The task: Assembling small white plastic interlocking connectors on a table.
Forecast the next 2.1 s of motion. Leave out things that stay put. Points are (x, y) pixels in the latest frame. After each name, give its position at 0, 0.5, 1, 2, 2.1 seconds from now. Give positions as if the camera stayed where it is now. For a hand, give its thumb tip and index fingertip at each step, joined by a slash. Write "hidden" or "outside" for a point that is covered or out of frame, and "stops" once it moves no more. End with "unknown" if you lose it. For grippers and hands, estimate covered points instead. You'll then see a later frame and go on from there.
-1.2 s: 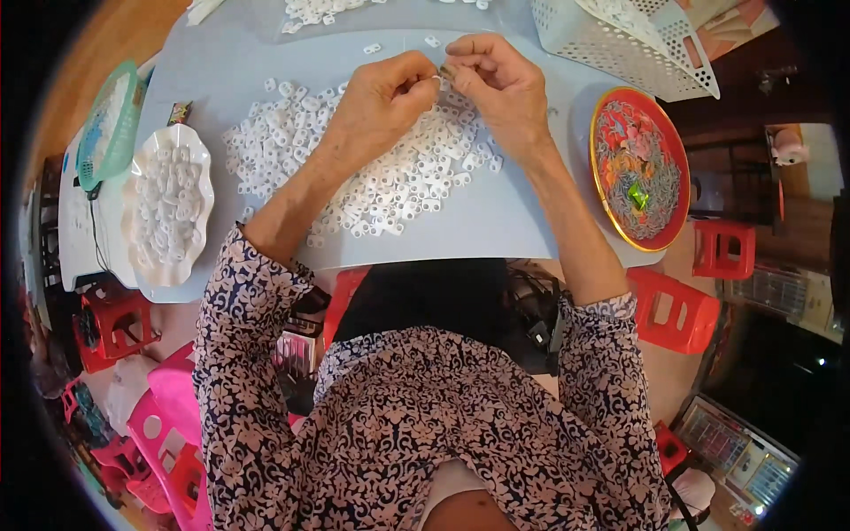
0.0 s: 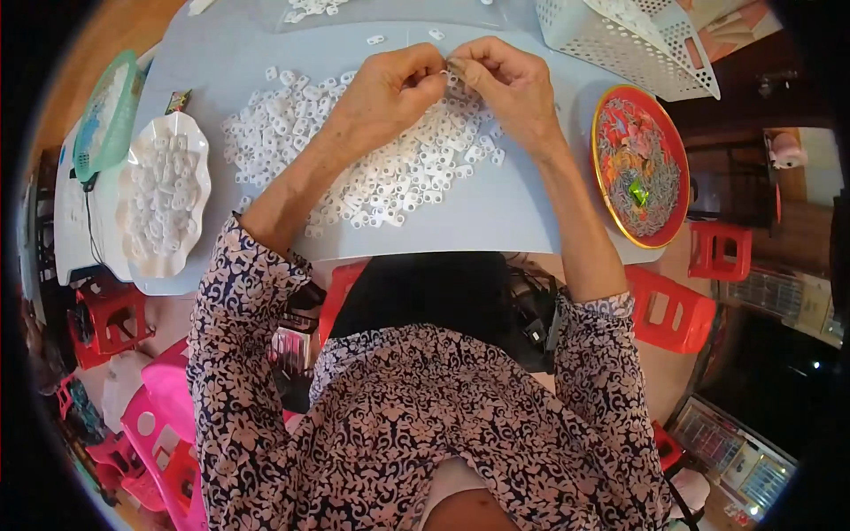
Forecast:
left hand: (438, 79)/(430, 86) (438, 79)/(431, 84) (444, 78)/(430, 83) (426, 58)/(431, 62) (427, 61)/(433, 64)

